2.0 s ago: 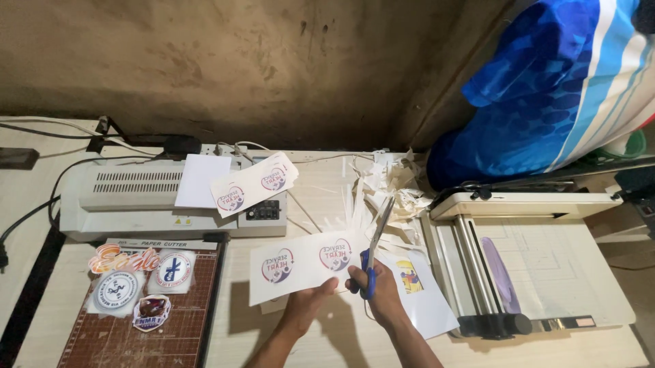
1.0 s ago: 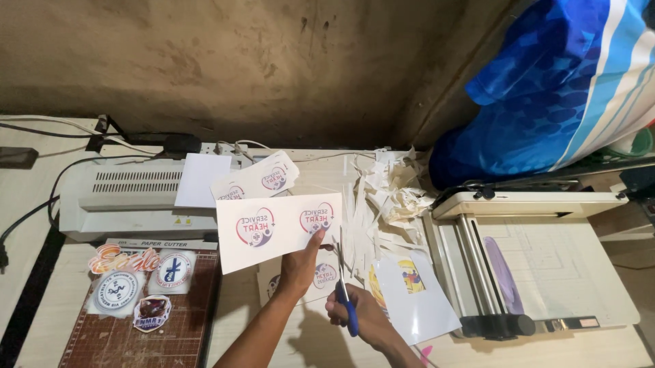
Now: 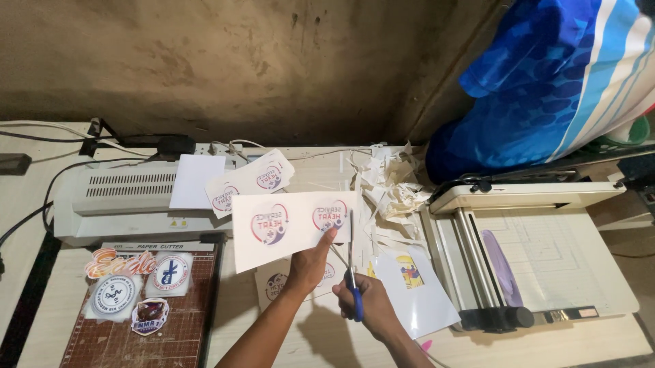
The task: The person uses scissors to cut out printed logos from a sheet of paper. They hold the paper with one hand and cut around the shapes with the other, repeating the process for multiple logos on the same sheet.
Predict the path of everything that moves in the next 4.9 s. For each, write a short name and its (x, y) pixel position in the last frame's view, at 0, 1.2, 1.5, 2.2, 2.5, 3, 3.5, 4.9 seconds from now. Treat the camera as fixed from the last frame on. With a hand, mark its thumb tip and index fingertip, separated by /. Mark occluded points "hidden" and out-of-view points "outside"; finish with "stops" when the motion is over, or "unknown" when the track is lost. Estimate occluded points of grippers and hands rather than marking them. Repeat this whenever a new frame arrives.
blue-handled scissors: (352, 272) (378, 252) (369, 254) (346, 278) (346, 277) (350, 279) (351, 278) (364, 270)
paper strip with two heart logos: (295, 227) (342, 239) (328, 221) (315, 207) (317, 205) (320, 206) (325, 209) (335, 222)
left hand: (334, 232)/(333, 223) (341, 268)/(346, 257) (332, 257)/(330, 247) (322, 233)/(323, 221) (324, 233)/(325, 220) (316, 218)/(292, 181) (322, 233)/(325, 202) (331, 254)/(333, 215)
right hand: (335, 286)/(342, 293) (359, 268)/(364, 270) (349, 270)/(353, 269) (332, 298)/(337, 304) (332, 294)/(340, 304) (335, 293)/(344, 304) (336, 293)/(343, 299) (342, 272)/(343, 284)

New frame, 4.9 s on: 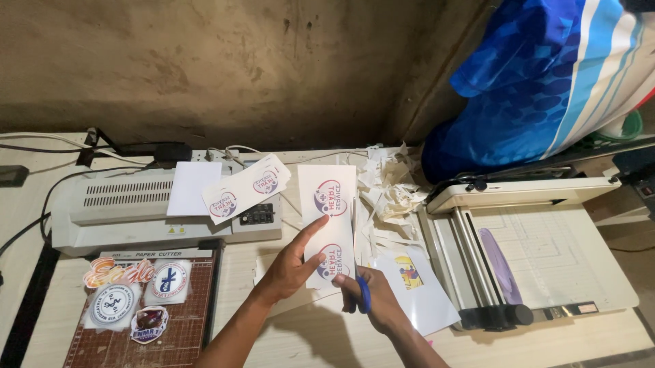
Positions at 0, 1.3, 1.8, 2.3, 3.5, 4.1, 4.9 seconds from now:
blue-handled scissors: (359, 272) (372, 264) (372, 253) (379, 237) (341, 282) (344, 275) (353, 259)
paper strip with two heart logos: (329, 225) (345, 235) (349, 234) (327, 283) (285, 229) (290, 225) (311, 223)
left hand: (325, 257)/(326, 218) (338, 264)/(344, 227) (343, 257)/(348, 226) (320, 273)/(333, 266) (325, 230)/(320, 220) (329, 228)/(326, 218) (344, 234)/(342, 226)
right hand: (338, 275)/(339, 286) (351, 258)/(351, 269) (354, 245)/(354, 254) (364, 250)/(364, 255) (326, 303)/(332, 307) (327, 291)/(336, 301) (339, 268)/(347, 281)

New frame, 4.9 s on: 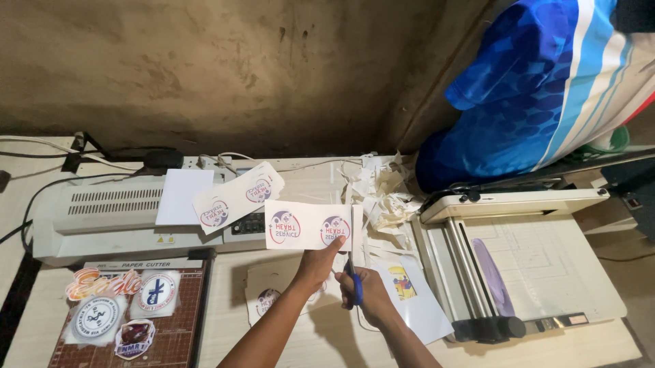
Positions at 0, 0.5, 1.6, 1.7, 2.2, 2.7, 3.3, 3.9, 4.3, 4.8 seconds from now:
blue-handled scissors: (351, 264) (361, 258) (334, 294) (333, 292) (336, 287) (339, 289) (343, 276) (351, 271) (355, 266) (358, 268)
paper strip with two heart logos: (308, 227) (311, 221) (301, 203) (301, 204) (310, 204) (315, 204) (323, 219) (331, 224) (333, 227) (335, 231)
left hand: (342, 238)/(340, 231) (338, 242)/(339, 236) (305, 242)/(304, 228) (307, 242)/(306, 226) (312, 242)/(309, 222) (316, 244)/(313, 225) (324, 256)/(327, 247) (328, 261)/(331, 253) (333, 266)/(335, 260) (335, 271)/(337, 263)
right hand: (337, 273)/(344, 286) (348, 263)/(347, 271) (321, 315)/(326, 318) (320, 314)/(325, 318) (322, 307)/(329, 312) (322, 305)/(332, 314) (328, 292)/(336, 300) (332, 285)/(339, 296) (335, 276)/(337, 286) (338, 274)/(342, 286)

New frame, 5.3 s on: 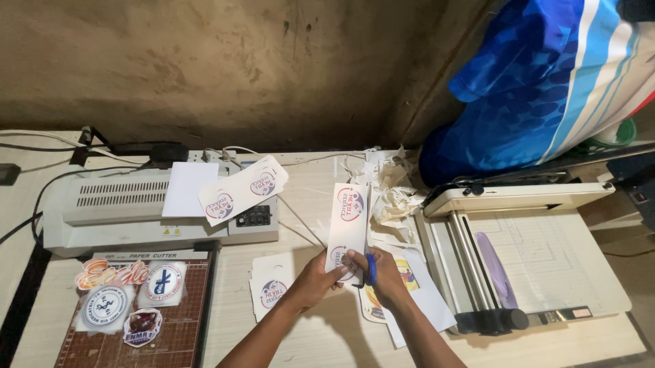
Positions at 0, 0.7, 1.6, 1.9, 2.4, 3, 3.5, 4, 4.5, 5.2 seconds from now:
blue-handled scissors: (368, 247) (376, 240) (342, 284) (343, 283) (352, 278) (351, 278) (350, 278) (351, 269) (350, 269) (356, 260)
paper strip with two heart logos: (348, 232) (353, 240) (235, 198) stops
paper strip with two heart logos: (294, 285) (294, 285) (294, 285) (294, 285) (294, 285) (296, 283) (296, 283) (297, 282) (298, 283) (315, 300)
left hand: (346, 268)/(350, 256) (349, 269)/(351, 257) (209, 209)/(207, 209) (209, 202)/(198, 198) (308, 311)/(309, 287) (302, 291)/(302, 285) (304, 291)/(301, 287) (300, 290)/(302, 284) (258, 292)/(258, 278) (313, 293)/(302, 262)
right hand: (350, 253)/(347, 257) (362, 244)/(360, 253) (336, 303)/(338, 304) (334, 301)/(341, 305) (340, 295)/(343, 303) (341, 293)/(342, 298) (339, 294)/(341, 298) (339, 274)/(336, 286) (338, 285)/(339, 291) (347, 282)/(351, 284)

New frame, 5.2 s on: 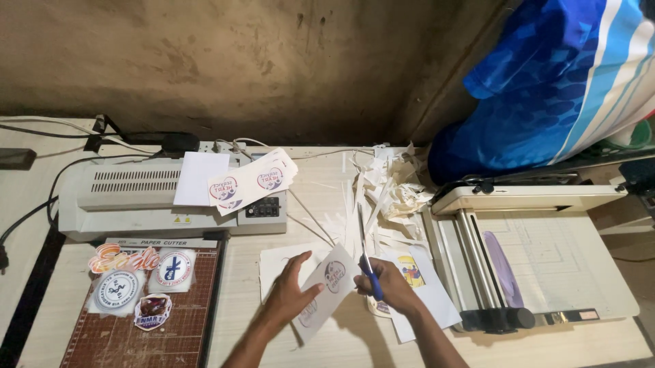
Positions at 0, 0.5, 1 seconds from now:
blue-handled scissors: (365, 255) (367, 227) (379, 232)
paper strip with two heart logos: (323, 292) (341, 297) (305, 246)
left hand: (320, 286)/(310, 255) (337, 290)/(339, 283) (335, 259)/(329, 240)
right hand: (355, 276)/(359, 279) (356, 253)/(358, 243) (360, 255)/(365, 254)

